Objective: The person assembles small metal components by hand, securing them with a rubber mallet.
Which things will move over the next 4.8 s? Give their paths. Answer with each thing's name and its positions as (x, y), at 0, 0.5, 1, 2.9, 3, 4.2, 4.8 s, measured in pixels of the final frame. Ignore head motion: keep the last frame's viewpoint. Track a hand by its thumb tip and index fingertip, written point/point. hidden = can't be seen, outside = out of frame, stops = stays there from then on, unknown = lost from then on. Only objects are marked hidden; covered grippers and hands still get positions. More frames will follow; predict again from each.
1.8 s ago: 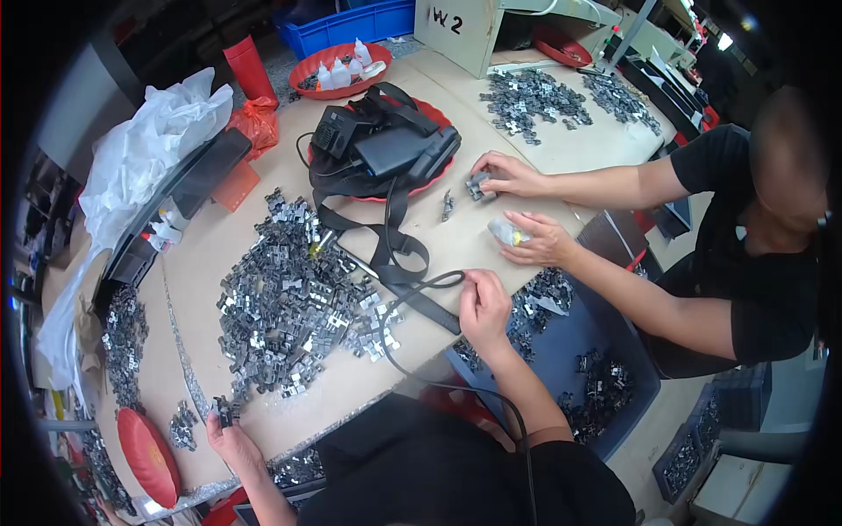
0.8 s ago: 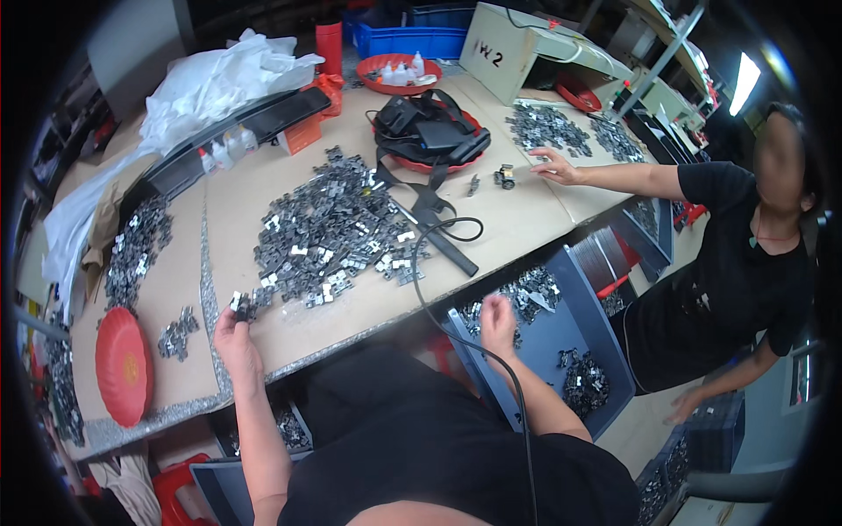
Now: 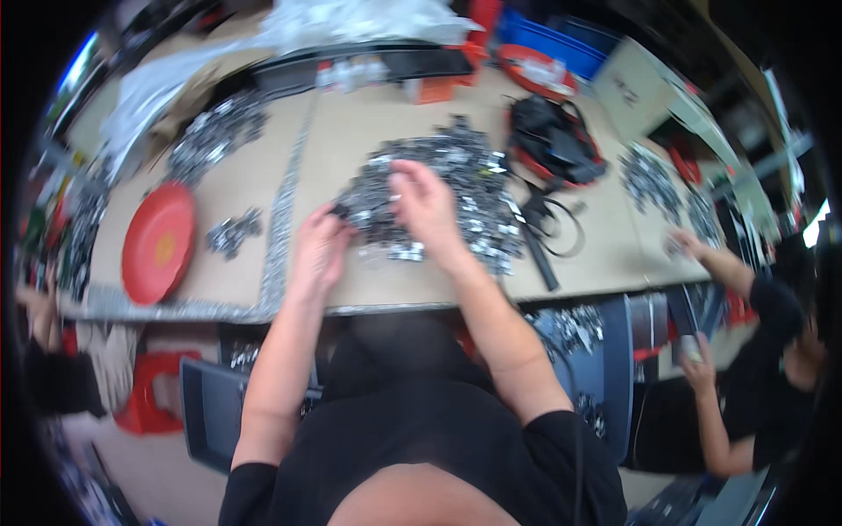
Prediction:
small metal hinge piece: (345, 213) (360, 210) (365, 219) (395, 196) (405, 185) hidden hidden
handful of small metal plates: hidden hidden hidden hidden hidden (241, 121) (274, 169)
left hand: (342, 217)/(345, 203) (357, 221)/(362, 208) (351, 215)/(363, 213) (354, 228)/(353, 211) (339, 226)/(334, 207) (267, 250)/(256, 233) (268, 236)/(258, 223)
right hand: (395, 180)/(393, 169) (371, 215)/(375, 201) (378, 221)/(378, 205) (403, 199)/(403, 195) (414, 191)/(415, 186) (237, 140)/(238, 105) (275, 185)/(270, 154)

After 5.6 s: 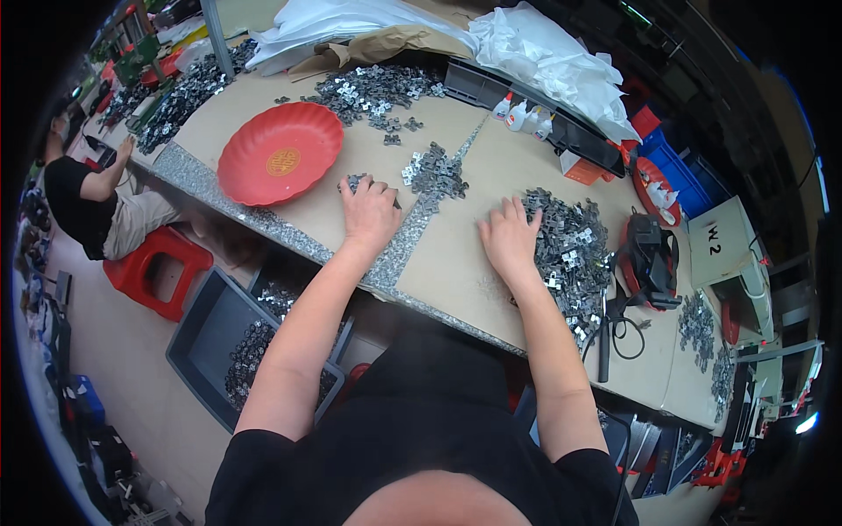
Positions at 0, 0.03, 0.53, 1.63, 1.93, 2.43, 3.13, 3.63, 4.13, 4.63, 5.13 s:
small metal hinge piece: hidden hidden (364, 183) (447, 239) (447, 239) (447, 239) (468, 239) (423, 225) (418, 219) (411, 218) (411, 215)
small notched metal plate: hidden hidden (455, 207) (461, 236) (463, 237) hidden hidden hidden hidden hidden hidden
left hand: (395, 208)/(393, 197) (395, 207)/(393, 197) (365, 194)/(364, 176) (448, 239)/(453, 232) (444, 246)/(449, 226) (443, 241)/(456, 232) (458, 243)/(473, 233) (410, 229)/(414, 211) (398, 221)/(404, 202) (387, 221)/(393, 198) (390, 218)/(397, 202)
right hand: (482, 224)/(493, 213) (480, 221)/(491, 212) (455, 221)/(460, 207) (466, 238)/(465, 237) (468, 240)/(469, 237) (459, 249)/(458, 238) (477, 249)/(474, 242) (445, 239)/(443, 236) (446, 231)/(441, 231) stops

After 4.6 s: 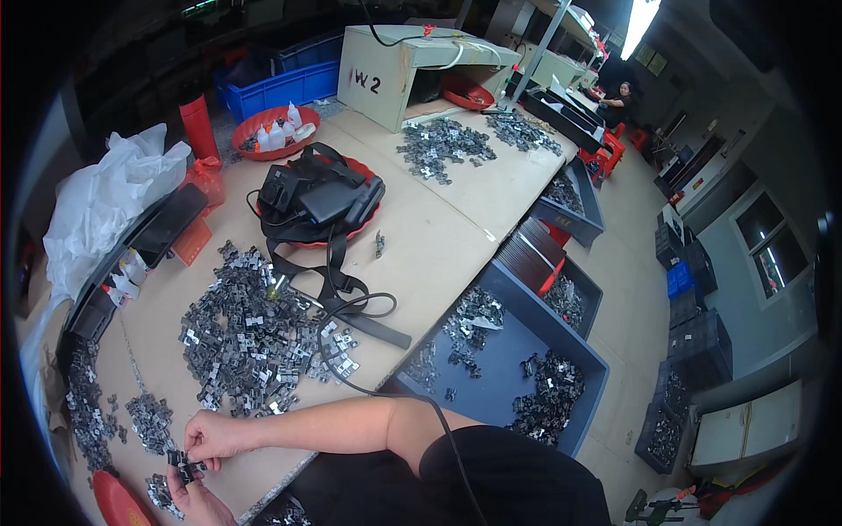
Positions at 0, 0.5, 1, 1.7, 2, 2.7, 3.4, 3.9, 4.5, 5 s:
small metal hinge piece: (187, 467) (183, 468) (188, 473) (191, 470) (192, 469) (197, 469) (207, 466) (210, 447) (216, 444) (209, 440)
left hand: (190, 479)/(172, 462) (187, 478)/(175, 463) (186, 478)/(183, 466) (189, 477)/(188, 467) (191, 476)/(190, 468) (201, 481)/(192, 465) (222, 480)/(208, 464) (222, 458)/(205, 443) (224, 454)/(214, 442) (218, 449)/(209, 435)
right hand: (194, 459)/(195, 457) (193, 459)/(193, 459) (195, 460)/(193, 460) (196, 461)/(193, 457) (197, 459)/(196, 457) (200, 460)/(202, 459) (208, 459)/(208, 457) (212, 441)/(210, 438) (215, 437)/(217, 437) (204, 427)/(206, 432)

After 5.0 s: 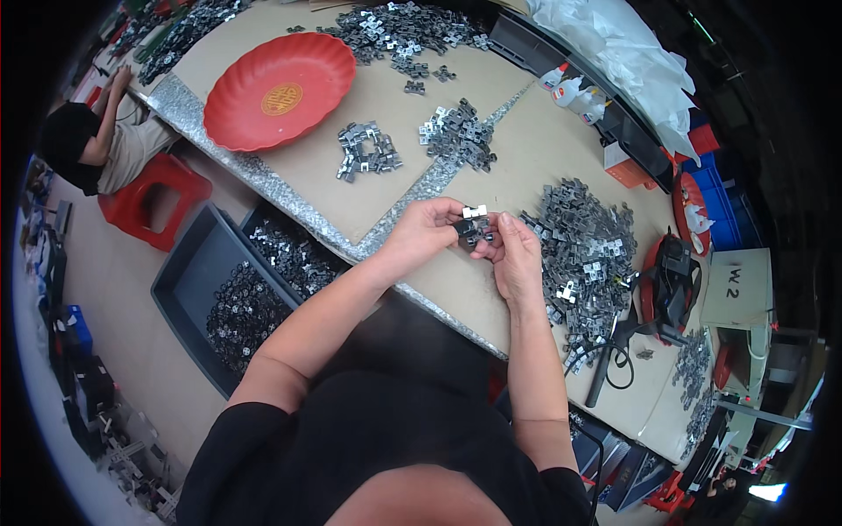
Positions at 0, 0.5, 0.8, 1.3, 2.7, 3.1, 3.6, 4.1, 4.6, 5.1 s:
small metal hinge piece: (475, 221) (486, 225) (499, 223) hidden hidden hidden hidden hidden hidden hidden
small metal hinge piece: hidden hidden hidden (356, 180) (461, 215) (472, 216) (468, 220) (516, 211) hidden hidden
small notched metal plate: hidden hidden hidden (487, 163) (471, 220) hidden hidden hidden hidden hidden
small metal hinge piece: hidden hidden hidden hidden hidden hidden hidden hidden (417, 172) (453, 208)
small notched metal plate: hidden hidden hidden hidden hidden hidden hidden hidden (485, 161) (466, 220)
left hand: (465, 232)/(476, 218) (449, 229)/(455, 202) (342, 191)/(333, 156) (352, 194)/(350, 172) (451, 214)/(456, 208) (457, 225)/(463, 211) (454, 241)/(469, 224) (391, 181)/(393, 165) (412, 194)/(423, 167) (441, 214)/(457, 202)
right hand: (498, 220)/(486, 219) (496, 225)/(490, 225) (511, 225)/(521, 226) (488, 165)/(498, 155) (473, 225)/(474, 214) (480, 226)/(480, 220) (476, 224)/(471, 222) (508, 233)/(516, 226) (489, 170)/(493, 162) (471, 219)/(474, 204)

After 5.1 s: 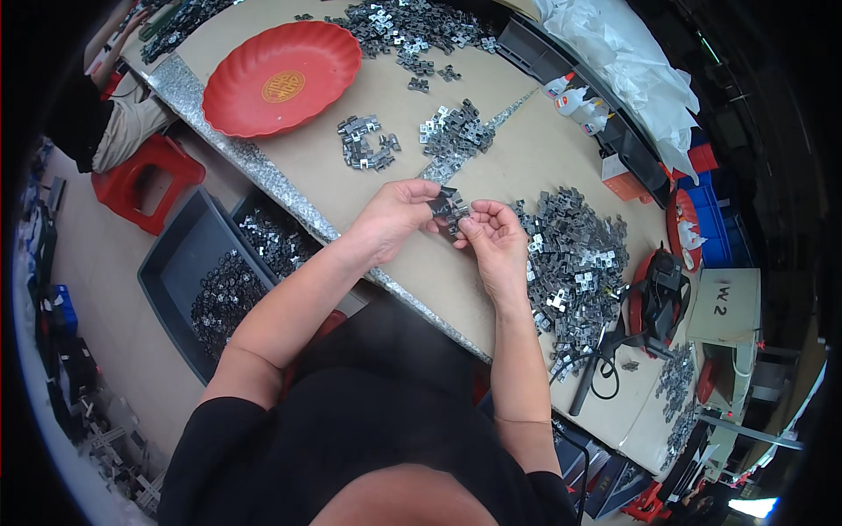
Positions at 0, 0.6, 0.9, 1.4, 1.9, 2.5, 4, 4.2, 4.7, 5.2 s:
small metal hinge piece: (449, 208) (448, 217) (457, 221) (483, 229) hidden hidden hidden hidden hidden hidden
small metal hinge piece: hidden hidden hidden hidden hidden (408, 135) (442, 215) (444, 217) (445, 222) hidden
small notched metal plate: hidden hidden hidden hidden (452, 159) (462, 185) (448, 222) hidden hidden hidden
left hand: (436, 213)/(453, 202) (442, 230)/(457, 209) (445, 231)/(457, 215) (392, 144)/(397, 134) (385, 151)/(408, 134) (389, 149)/(407, 135) (417, 216)/(444, 208) (417, 224)/(444, 212) (425, 239)/(441, 228) (373, 173)/(377, 156)
right hand: (466, 219)/(470, 205) (461, 223)/(458, 220) (467, 225)/(465, 222) (493, 231)/(496, 228) (457, 166)/(464, 161) (463, 188)/(469, 184) (454, 219)/(450, 215) (454, 219)/(450, 217) (454, 221)/(450, 223) (479, 208)/(492, 202)

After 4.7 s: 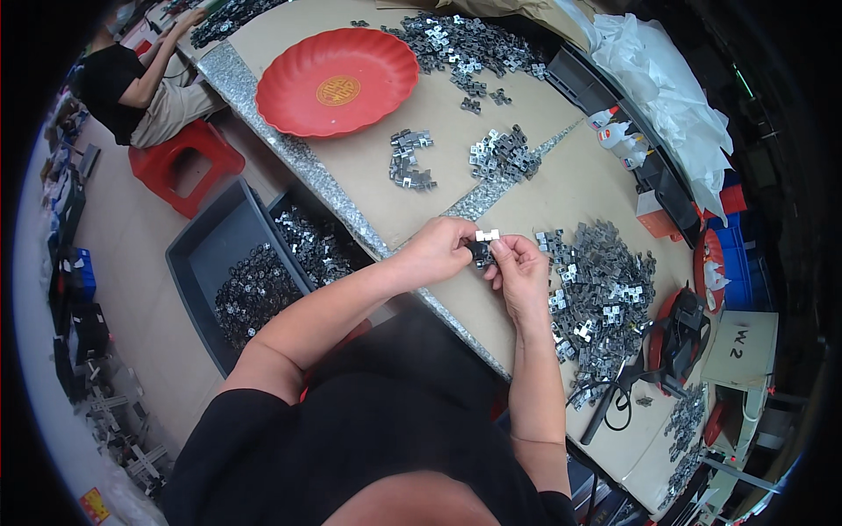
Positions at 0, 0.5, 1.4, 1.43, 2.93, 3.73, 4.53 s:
small metal hinge piece: hidden hidden (486, 208) (486, 208) (490, 229) hidden hidden
left hand: (464, 257)/(481, 248) (420, 187)/(426, 171) (474, 219)/(487, 203) (474, 220)/(487, 204) (478, 240)/(493, 223) (396, 198)/(404, 175) (438, 189)/(452, 188)
right hand: (494, 243)/(490, 244) (519, 233)/(532, 228) (502, 230)/(504, 221) (503, 230)/(504, 221) (499, 240)/(498, 236) (531, 225)/(541, 220) (491, 183)/(489, 178)

